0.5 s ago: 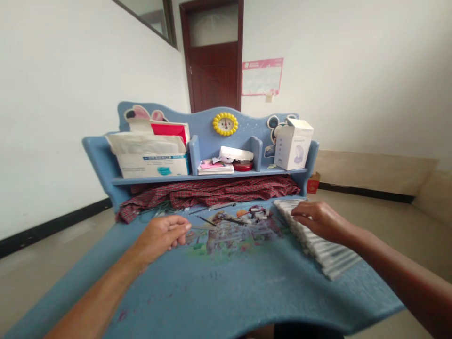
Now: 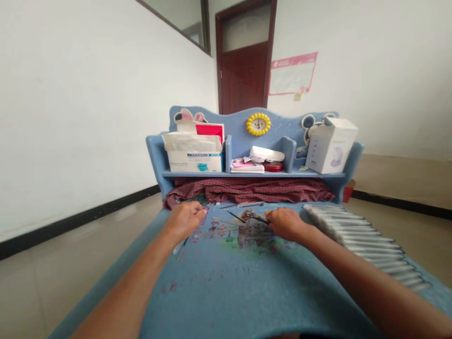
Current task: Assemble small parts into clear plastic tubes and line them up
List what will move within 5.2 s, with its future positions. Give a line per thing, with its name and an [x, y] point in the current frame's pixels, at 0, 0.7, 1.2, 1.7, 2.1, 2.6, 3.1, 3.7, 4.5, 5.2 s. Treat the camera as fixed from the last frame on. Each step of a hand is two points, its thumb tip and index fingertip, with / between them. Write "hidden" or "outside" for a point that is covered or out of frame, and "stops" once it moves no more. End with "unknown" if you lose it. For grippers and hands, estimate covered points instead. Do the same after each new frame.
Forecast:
clear plastic pen tube: hidden hidden hidden hidden [233, 232] [244, 221] [240, 218] [245, 225] [254, 237] [255, 241]
left hand: [207, 211]/[204, 217] [218, 236]/[219, 239] [223, 231]/[222, 234] [226, 231]/[225, 234] [231, 234]/[231, 239] [240, 233]/[245, 230] [240, 227]/[244, 224] [243, 235]/[245, 234] [247, 245]/[252, 245] [245, 249]/[251, 254]
right hand: [272, 225]/[271, 222] [266, 223]/[264, 219] [264, 224]/[261, 220] [271, 224]/[269, 225] [272, 226]/[269, 228] [259, 213]/[255, 212] [286, 215]/[284, 216] [284, 226]/[282, 229] [273, 236]/[272, 241] [273, 241]/[272, 245]

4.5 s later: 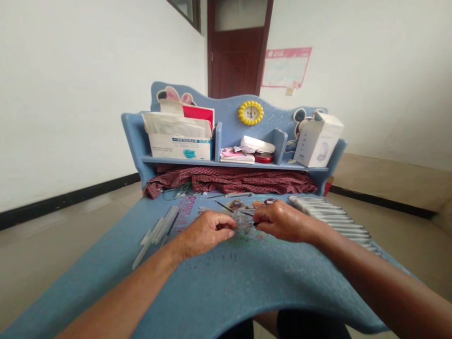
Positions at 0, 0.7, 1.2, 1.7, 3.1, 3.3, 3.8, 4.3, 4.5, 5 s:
clear plastic pen tube: [242, 226] [243, 230] [244, 235] [250, 245] [256, 254] [257, 255] [258, 256] [260, 266] [259, 272] [258, 266]
left hand: [234, 234]/[239, 234] [232, 238]/[238, 242] [231, 243]/[238, 247] [236, 253]/[244, 255] [246, 260]/[247, 259] [247, 261]/[248, 262] [248, 262]/[249, 261] [248, 277]/[254, 273] [248, 282]/[254, 278] [249, 271]/[254, 269]
right hand: [260, 225]/[259, 230] [260, 230]/[258, 234] [260, 239]/[258, 241] [262, 245]/[263, 253] [273, 252]/[278, 270] [272, 253]/[273, 263] [270, 260]/[275, 271] [273, 272]/[280, 283] [271, 274]/[282, 294] [267, 265]/[280, 288]

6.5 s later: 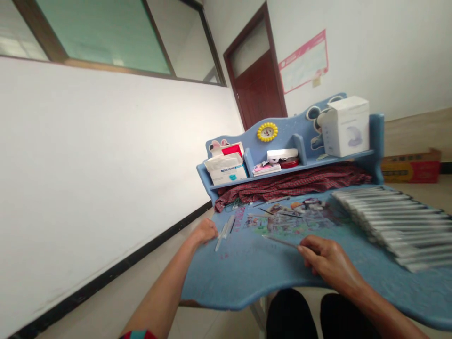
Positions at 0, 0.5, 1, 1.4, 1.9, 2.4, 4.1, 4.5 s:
small clear pen cap: hidden hidden [213, 228] [211, 233] [254, 240] [258, 240] [268, 228] hidden
right hand: [300, 247]/[301, 257] [300, 248]/[301, 256] [297, 251]/[298, 259] [298, 252]/[298, 260] [299, 251]/[300, 261] [298, 250]/[300, 262] [297, 243]/[298, 247] unknown

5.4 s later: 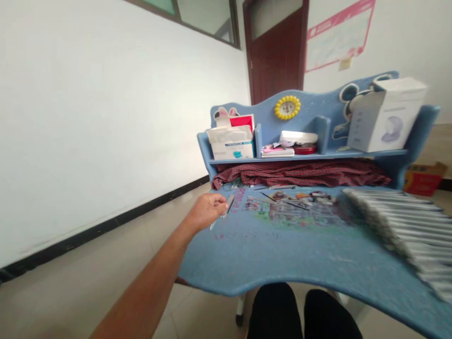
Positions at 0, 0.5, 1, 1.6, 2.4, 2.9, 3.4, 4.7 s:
clear plastic pen tube: [214, 223] [214, 223] [212, 207] [179, 228] [191, 222] [213, 219] [221, 206] [268, 227]
thin black ink refill: [230, 202] [230, 202] [230, 202] [230, 202] [240, 216] [250, 229] hidden [303, 210]
left hand: [229, 206]/[229, 209] [215, 217]/[212, 219] [209, 216]/[211, 218] [195, 234]/[192, 238] [201, 229]/[200, 232] [216, 230]/[213, 234] [228, 220]/[228, 212] [255, 237]/[260, 237]

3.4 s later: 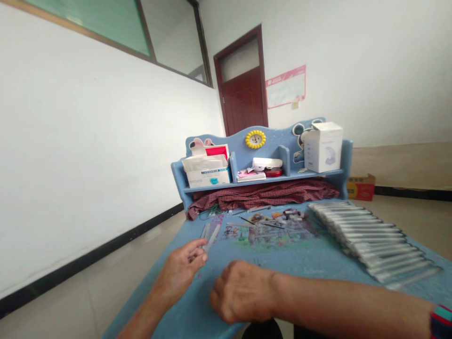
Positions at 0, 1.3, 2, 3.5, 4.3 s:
clear plastic pen tube: [201, 241] [248, 255] [251, 259] [255, 221] [232, 224]
left hand: [209, 256]/[208, 247] [237, 270]/[243, 269] [239, 273]/[247, 273] [263, 221]/[265, 225] [245, 222]/[248, 224]
right hand: [229, 298]/[229, 303] [300, 221]/[303, 215] [297, 226]/[301, 220] [283, 211]/[279, 202] [291, 212]/[288, 214]

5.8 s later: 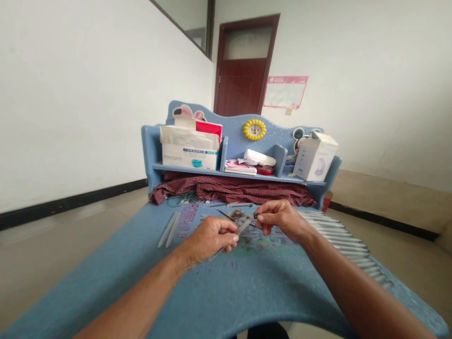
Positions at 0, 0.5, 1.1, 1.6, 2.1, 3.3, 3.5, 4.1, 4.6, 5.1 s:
clear plastic pen tube: [239, 232] [241, 233] [249, 250] [257, 261] [257, 262] [259, 257] [261, 260] [301, 237] [300, 240] [288, 244]
small black end plug: [255, 218] [252, 221] [260, 245] [269, 257] hidden hidden hidden hidden hidden hidden
left hand: [240, 239]/[241, 242] [241, 243]/[241, 246] [244, 262]/[244, 263] [245, 272]/[248, 276] [246, 271]/[247, 275] [248, 256]/[246, 263] [251, 259]/[249, 266] [262, 229]/[261, 230] [273, 225]/[273, 228] [262, 215]/[260, 214]
right hand: [259, 219]/[257, 219] [256, 225]/[254, 224] [260, 247]/[262, 251] [267, 261]/[269, 266] [267, 255]/[274, 272] [264, 251]/[274, 272] [263, 262]/[267, 272] [317, 257]/[311, 272] [317, 260]/[308, 270] [309, 268]/[307, 286]

